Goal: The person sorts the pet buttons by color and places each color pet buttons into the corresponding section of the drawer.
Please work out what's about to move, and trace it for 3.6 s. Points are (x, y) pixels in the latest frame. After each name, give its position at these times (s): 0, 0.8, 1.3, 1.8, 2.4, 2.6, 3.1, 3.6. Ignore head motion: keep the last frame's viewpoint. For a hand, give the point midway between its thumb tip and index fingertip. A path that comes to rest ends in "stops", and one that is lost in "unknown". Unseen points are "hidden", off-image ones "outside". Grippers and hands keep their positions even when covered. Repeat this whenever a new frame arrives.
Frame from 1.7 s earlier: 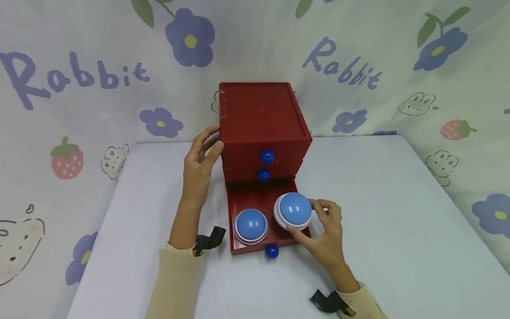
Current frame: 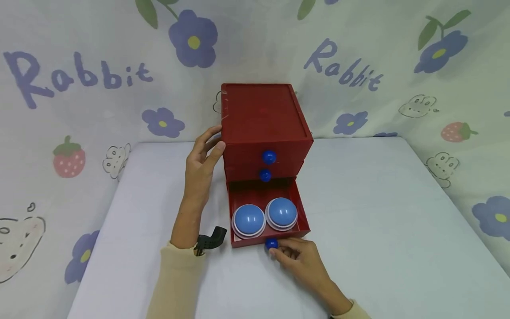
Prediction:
red drawer with blue knob: (268, 214) (265, 206) (265, 202) (265, 200) (263, 195) (263, 194) (262, 191) (261, 188)
right hand: (263, 253) (260, 235) (259, 227) (258, 223) (258, 213) (258, 211) (257, 205) (255, 200)

